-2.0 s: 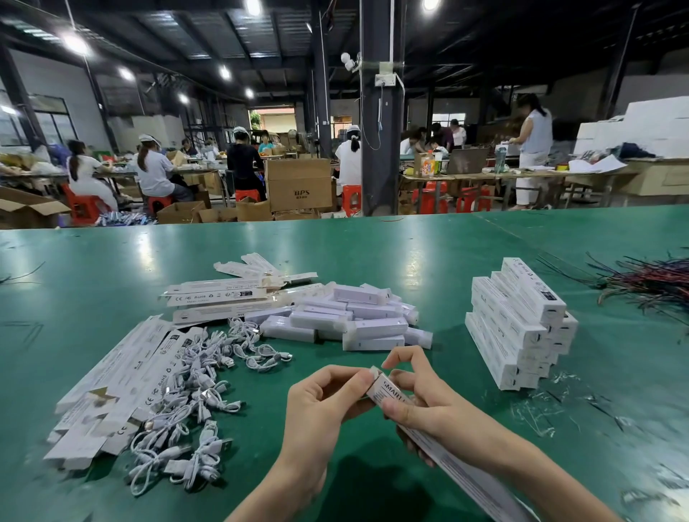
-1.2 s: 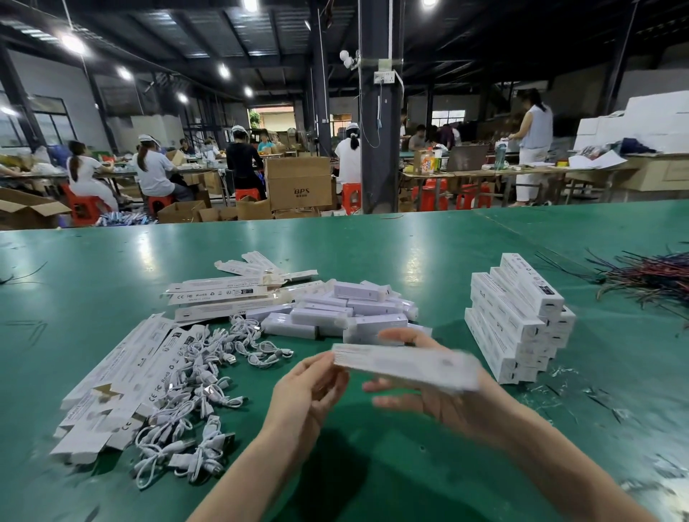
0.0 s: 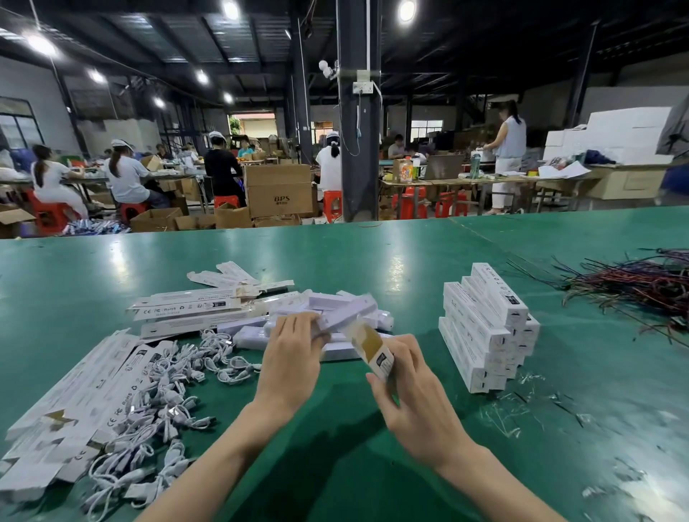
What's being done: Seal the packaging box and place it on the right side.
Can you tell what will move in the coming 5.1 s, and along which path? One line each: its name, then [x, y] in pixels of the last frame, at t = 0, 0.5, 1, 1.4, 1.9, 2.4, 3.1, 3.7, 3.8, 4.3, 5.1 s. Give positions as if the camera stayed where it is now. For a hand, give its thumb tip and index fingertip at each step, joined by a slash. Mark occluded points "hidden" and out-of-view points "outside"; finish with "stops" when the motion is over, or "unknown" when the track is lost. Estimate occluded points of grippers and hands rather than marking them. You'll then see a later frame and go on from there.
white printed packaging box: [377, 355] [363, 337] [364, 362] [390, 385] [402, 403] [392, 414] [374, 417] [363, 391] [360, 392] [359, 371] [375, 375]
white bar-shaped lamp: [340, 316] [272, 343] [292, 360] [291, 363] [287, 375] [287, 396] [291, 399] hidden hidden hidden hidden
left hand: [322, 333]/[317, 321] [254, 367]/[249, 352] [274, 378]/[271, 364] [271, 377]/[269, 363] [265, 376]/[272, 363] [274, 384]/[281, 378] [314, 392]/[345, 408] [320, 400]/[325, 374] [317, 395]/[321, 372] [231, 383]/[230, 362] [286, 387]/[298, 364]
right hand: [371, 372]/[371, 345] [385, 387]/[353, 326] [378, 400]/[345, 341] [399, 412]/[338, 355] [394, 423]/[331, 379] [381, 416]/[317, 405] [349, 426]/[305, 403] [343, 405]/[331, 348] [334, 401]/[327, 346] [341, 391]/[351, 341] [350, 381]/[384, 325]

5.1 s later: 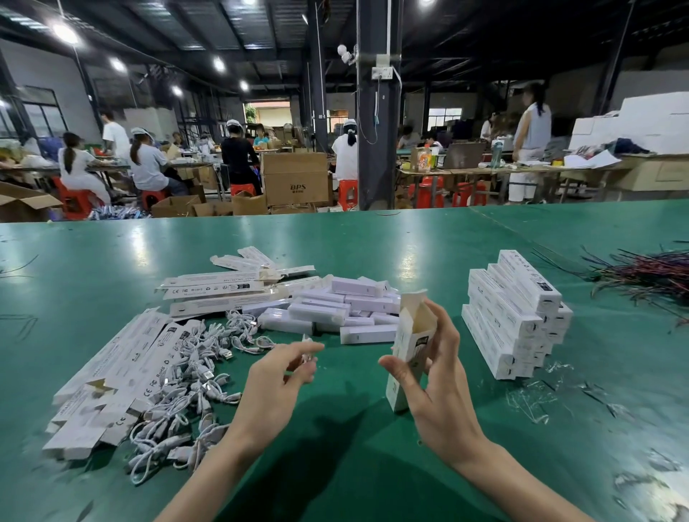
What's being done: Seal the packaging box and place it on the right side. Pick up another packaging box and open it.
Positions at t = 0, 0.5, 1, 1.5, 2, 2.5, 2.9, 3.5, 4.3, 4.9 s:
white printed packaging box: [407, 353] [405, 359] [404, 359] [393, 348] [391, 355] [385, 356] [392, 355] [422, 360] [396, 375] [390, 378]
coiled white USB cable: [307, 353] [314, 354] [315, 359] [403, 375] [381, 347] hidden hidden hidden hidden hidden
left hand: [313, 365]/[326, 343] [319, 367]/[329, 362] [318, 366]/[327, 351] [393, 370]/[427, 319] [384, 354]/[387, 331] [359, 348]/[376, 322] [377, 346]/[390, 332] [401, 310]/[407, 292] [391, 337]/[400, 314] [391, 313]/[396, 306]
right hand: [380, 359]/[419, 304] [376, 366]/[414, 309] [373, 368]/[409, 310] [377, 373]/[397, 312] [366, 376]/[388, 315] [365, 377]/[382, 320] [368, 373]/[385, 317] [387, 344]/[413, 295] [376, 353]/[400, 306] [373, 353]/[383, 304]

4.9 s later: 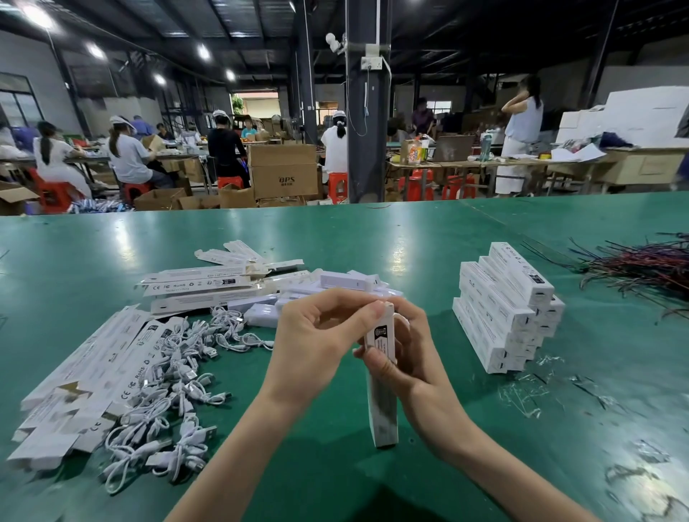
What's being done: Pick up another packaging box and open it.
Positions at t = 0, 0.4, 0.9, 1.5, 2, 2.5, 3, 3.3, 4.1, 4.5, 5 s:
white printed packaging box: [381, 377] [381, 380] [381, 380] [378, 380] [374, 380] [377, 384] [359, 353] [443, 263] [479, 259] [496, 273] [496, 273]
left hand: [381, 309]/[387, 302] [378, 315]/[385, 310] [382, 326]/[386, 306] [377, 324]/[382, 311] [368, 316]/[371, 311] [371, 323]/[378, 319] [337, 314]/[344, 283] [331, 323]/[327, 287] [300, 321]/[303, 307] [188, 288]/[199, 266] [189, 284]/[201, 278]
right hand: [363, 351]/[373, 300] [361, 353]/[362, 312] [357, 353]/[357, 313] [353, 363]/[356, 317] [349, 366]/[352, 329] [350, 366]/[354, 332] [346, 385]/[351, 318] [438, 270]/[457, 262] [490, 269]/[494, 258] [368, 374]/[367, 367] [358, 364]/[356, 361]

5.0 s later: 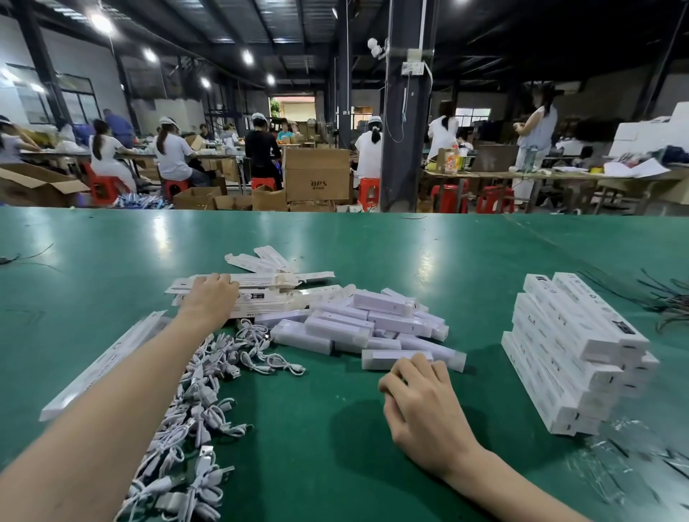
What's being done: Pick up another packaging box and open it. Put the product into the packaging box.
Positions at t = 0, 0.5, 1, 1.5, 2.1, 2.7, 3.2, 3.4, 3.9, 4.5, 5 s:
white printed packaging box: [235, 295] [225, 301] [350, 243] [375, 294] [367, 319] [389, 332] [440, 383] [443, 393] [437, 403] [436, 411] [448, 433]
left hand: [217, 293]/[230, 287] [226, 293]/[237, 291] [337, 263]/[344, 227] [372, 326]/[351, 273] [363, 356]/[346, 302] [373, 359]/[350, 303] [355, 329]/[368, 316] [358, 340]/[361, 344] [359, 348]/[359, 347] [354, 363]/[357, 361] [364, 363]/[361, 357]
right hand: [393, 404]/[392, 401] [390, 411]/[388, 406] [357, 305]/[373, 273] [353, 332]/[351, 298] [358, 323]/[369, 270] [375, 329]/[365, 259] [380, 333]/[359, 306] [386, 361]/[360, 336] [385, 369]/[366, 342] [375, 375]/[350, 332] [363, 373]/[348, 337]

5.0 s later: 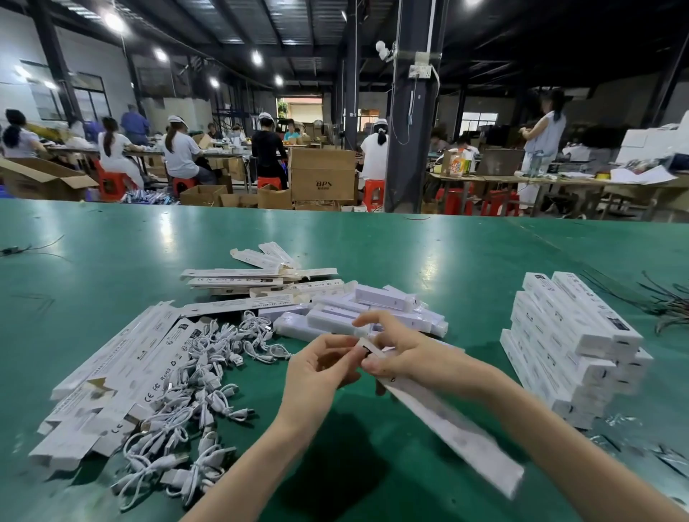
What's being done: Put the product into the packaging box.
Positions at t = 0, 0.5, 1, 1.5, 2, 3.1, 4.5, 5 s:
white printed packaging box: [441, 417] [352, 333] [348, 333] [336, 333] [348, 327] [357, 344] [353, 349] [364, 338]
white bar-shaped lamp: [388, 347] [388, 347] [388, 347] [396, 353] [431, 244] [374, 311] hidden hidden
coiled white USB cable: hidden hidden hidden hidden hidden hidden [245, 339] [316, 281]
left hand: [363, 352]/[361, 347] [346, 354]/[345, 348] [370, 347]/[359, 325] [345, 337]/[318, 275] [353, 341]/[356, 303] [359, 347]/[353, 306] [278, 349]/[264, 355] [326, 293]/[307, 265]
right hand: [363, 362]/[349, 327] [355, 371]/[339, 334] [354, 346]/[337, 344] [387, 361]/[395, 331] [412, 259]/[431, 230] [378, 307]/[344, 288] [341, 353]/[356, 332] [353, 329]/[371, 310]

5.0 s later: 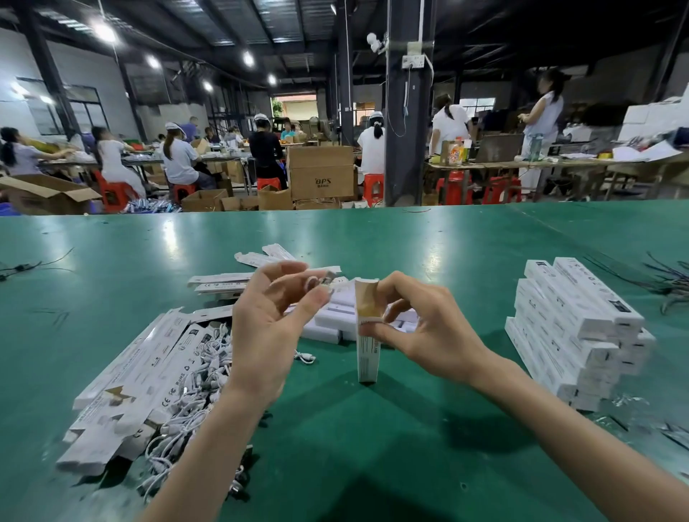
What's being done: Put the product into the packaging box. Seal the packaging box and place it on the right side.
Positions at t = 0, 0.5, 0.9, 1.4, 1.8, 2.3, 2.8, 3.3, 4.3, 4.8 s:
white printed packaging box: [368, 334] [365, 341] [364, 340] [365, 346] [362, 334] [362, 326] [362, 350] [365, 354] [363, 389] [363, 377]
coiled white USB cable: [319, 282] [356, 315] hidden hidden hidden hidden hidden hidden hidden hidden
left hand: [329, 292]/[309, 267] [339, 317]/[357, 298] [319, 312]/[354, 273] [366, 311]/[365, 303] [344, 314]/[347, 312] [363, 327]/[358, 323] [367, 310]/[345, 272] [364, 320]/[360, 299] [361, 316]/[364, 313] [363, 314]/[360, 294]
right hand: [357, 326]/[374, 307] [350, 327]/[368, 298] [347, 332]/[365, 301] [352, 320]/[363, 301] [349, 332]/[363, 306] [357, 328]/[373, 302] [359, 301]/[382, 283] [365, 306]/[362, 302] [367, 302]/[366, 266] [371, 307]/[372, 305]

